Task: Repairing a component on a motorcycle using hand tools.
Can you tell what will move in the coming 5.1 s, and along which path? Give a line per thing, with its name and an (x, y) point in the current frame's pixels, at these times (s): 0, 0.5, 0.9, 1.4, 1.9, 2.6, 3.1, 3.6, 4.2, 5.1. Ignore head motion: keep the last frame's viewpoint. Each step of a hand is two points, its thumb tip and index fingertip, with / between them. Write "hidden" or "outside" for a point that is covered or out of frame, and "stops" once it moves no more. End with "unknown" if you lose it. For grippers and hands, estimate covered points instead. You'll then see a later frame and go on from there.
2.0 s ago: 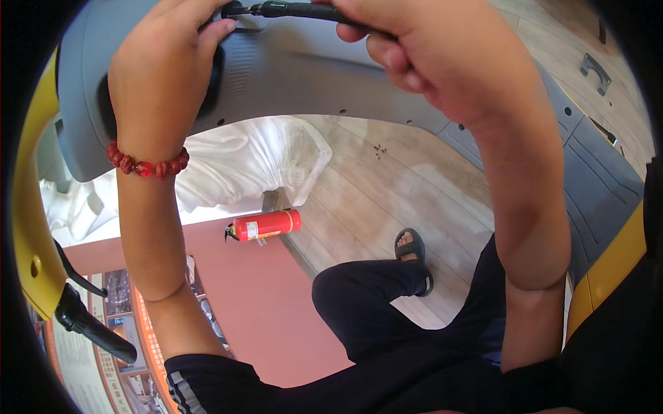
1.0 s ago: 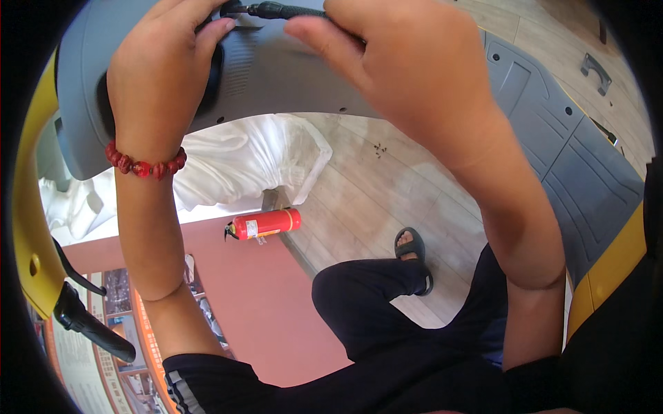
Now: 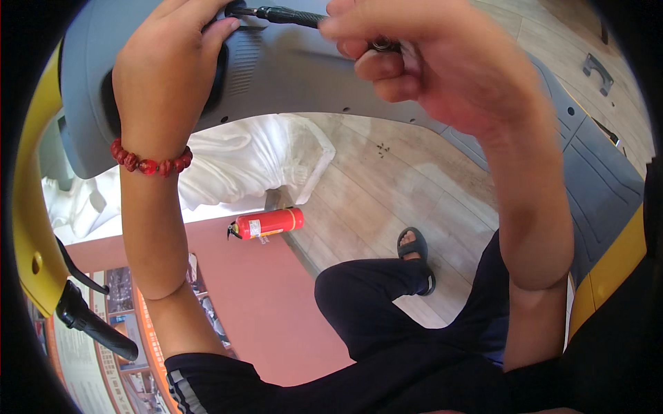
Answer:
black flexible-shaft screwdriver: (313, 20) (318, 18) (318, 19) (313, 12) (313, 2) (311, 10) (318, 19) (307, 18) (305, 3) (317, 14)
right hand: (336, 2)/(349, 21) (348, 3)/(346, 15) (338, 26)/(339, 15) (343, 14)/(349, 37) (340, 13)/(343, 3) (338, 29)/(355, 26) (310, 1)/(331, 18) (347, 29)/(348, 24) (327, 22)/(349, 18) outside

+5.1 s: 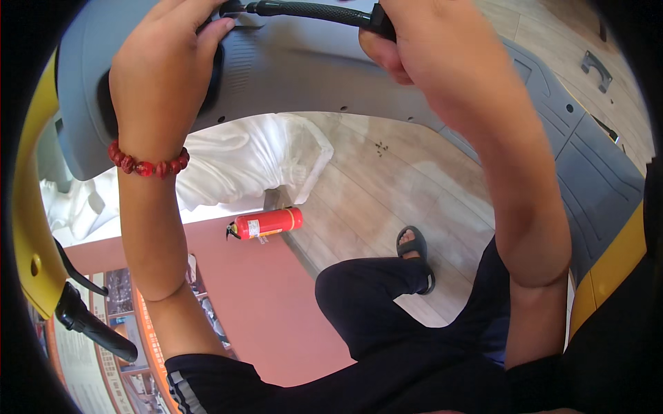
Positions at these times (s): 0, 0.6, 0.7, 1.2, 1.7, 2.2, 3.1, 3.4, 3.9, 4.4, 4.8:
black flexible-shaft screwdriver: (316, 10) (315, 13) (317, 13) (314, 10) (314, 7) (320, 6) (292, 17) (319, 8) (317, 12) outside (340, 4)
left hand: (230, 16)/outside (229, 16)/outside (231, 14)/outside (230, 20)/outside (233, 15)/outside (228, 18)/outside (233, 8)/outside (228, 23)/outside (273, 36)/(302, 19) outside outside
right hand: outside (352, 3)/(355, 2) (354, 6)/(354, 11) (334, 23)/outside (330, 16)/(345, 7) (338, 11)/(356, 4) (312, 17)/(328, 49) (341, 17)/(360, 9) (340, 23)/(342, 33) outside/(364, 11) (358, 27)/outside

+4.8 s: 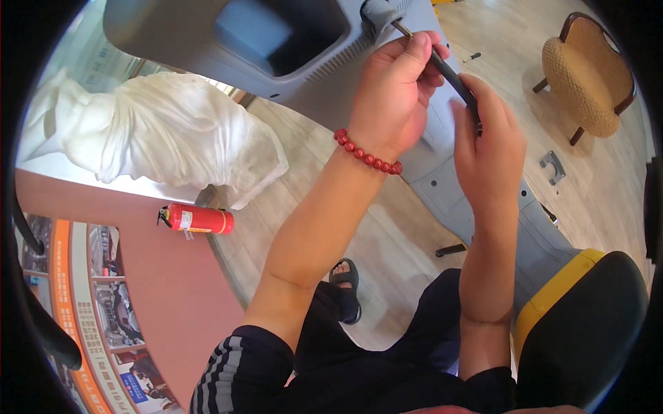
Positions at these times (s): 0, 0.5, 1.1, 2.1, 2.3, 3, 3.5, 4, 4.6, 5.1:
black flexible-shaft screwdriver: (450, 76) (449, 76) (453, 77) (456, 68) (456, 66) (441, 70) (450, 69) (444, 64) (447, 75) (431, 67)
left hand: (415, 35)/(437, 37) (425, 36)/(442, 42) (423, 38)/(446, 44) (410, 29)/(433, 35) (411, 32)/(434, 36) (389, 21)/(414, 29) (396, 13)/(425, 28) (390, 18)/(416, 25) (351, 16)/outside (365, 14)/outside
right hand: (453, 98)/(463, 77) (449, 92)/(464, 89) (477, 82)/(442, 89) (476, 82)/(465, 92) (476, 84)/(461, 90) (459, 86)/(460, 74) (470, 91)/(479, 88) (453, 100)/(465, 84) (478, 69)/(446, 107) (450, 70)/(429, 97)

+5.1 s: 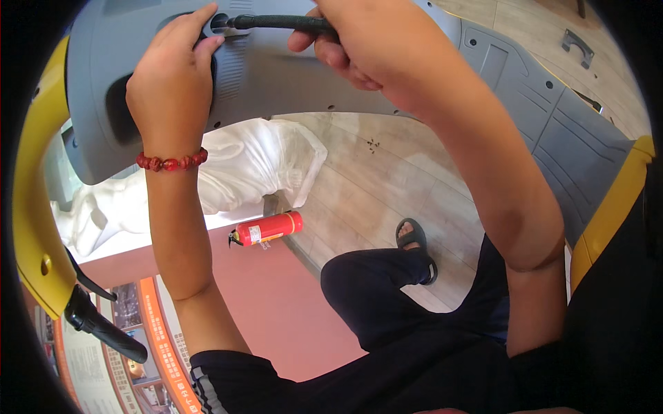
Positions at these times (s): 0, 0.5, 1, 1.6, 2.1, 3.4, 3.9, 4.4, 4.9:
black flexible-shaft screwdriver: (288, 22) (286, 39) (270, 27) (279, 30) (273, 25) hidden hidden (272, 21) (267, 24)
left hand: (213, 32)/(212, 4) (215, 36)/(216, 3) (228, 69)/(241, 54) (239, 42)/(251, 32) (211, 40)/(210, 9) (206, 37)/(211, 11) (214, 35)/(220, 8) (204, 38)/(214, 7) (215, 43)/(219, 3)
right hand: (305, 9)/(318, 44) (293, 49)/(302, 23) (282, 34)/(315, 35) (291, 49)/(315, 34) (279, 37)/(316, 42) (302, 27)/(305, 17) (280, 29)/(321, 33) (262, 18)/(278, 27) (300, 39)/(301, 42)

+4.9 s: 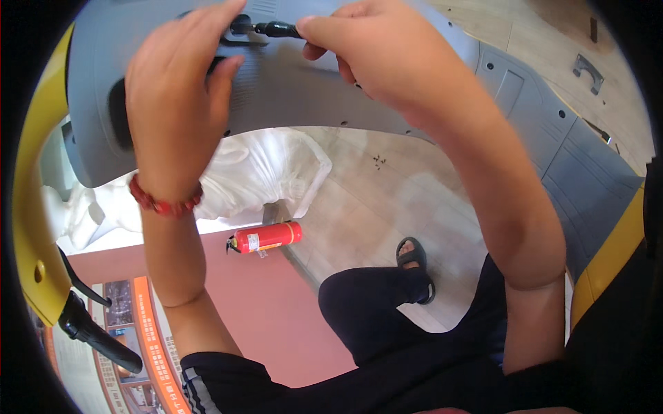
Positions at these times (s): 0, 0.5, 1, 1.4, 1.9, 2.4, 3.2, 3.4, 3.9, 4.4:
black flexible-shaft screwdriver: (293, 31) (309, 35) (312, 26) (296, 41) (287, 36) (291, 29) (307, 39) (303, 41) (301, 30) (285, 38)
left hand: (235, 46)/(244, 2) (329, 165)/(330, 148) (324, 111)/(333, 99) (251, 58)/(258, 47) (256, 37)/(261, 50) (247, 53)/(260, 61) (248, 31)/(282, 18) (249, 34)/(281, 22) (249, 29)/(280, 18) (237, 41)/(271, 29)
right hand: (328, 53)/(327, 55) (323, 53)/(344, 55) (324, 29)/(359, 54) (323, 66)/(319, 62) (316, 64)/(324, 62) (323, 65)/(334, 61) (331, 76)/(342, 44) (325, 73)/(349, 58) (332, 22)/(350, 65) (314, 61)/(334, 65)

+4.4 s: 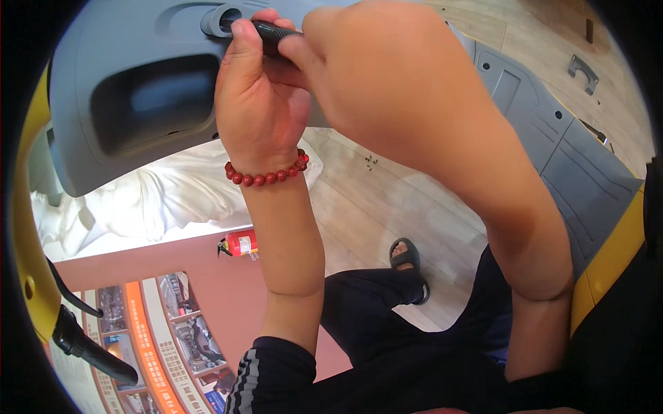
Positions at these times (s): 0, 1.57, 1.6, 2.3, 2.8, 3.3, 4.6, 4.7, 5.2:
black flexible-shaft screwdriver: (278, 34) (382, 215) (382, 215) (385, 211) (386, 211) (385, 209) (381, 383) (372, 398) (343, 356)
left hand: (227, 39)/(263, 25) (388, 199)/(389, 203) (389, 201)/(390, 206) (393, 200)/(393, 202) (393, 202)/(393, 201) (394, 200)/(394, 200) (398, 373)/(393, 379) (392, 398)/(382, 395) (353, 355)/(353, 346)
right hand: (309, 59)/(330, 64) (258, 40)/(247, 5) (259, 39)/(248, 6) (247, 33)/(264, 8) (253, 35)/(250, 4) (238, 23)/outside (455, 398)/(461, 388) (457, 412)/(466, 399) outside

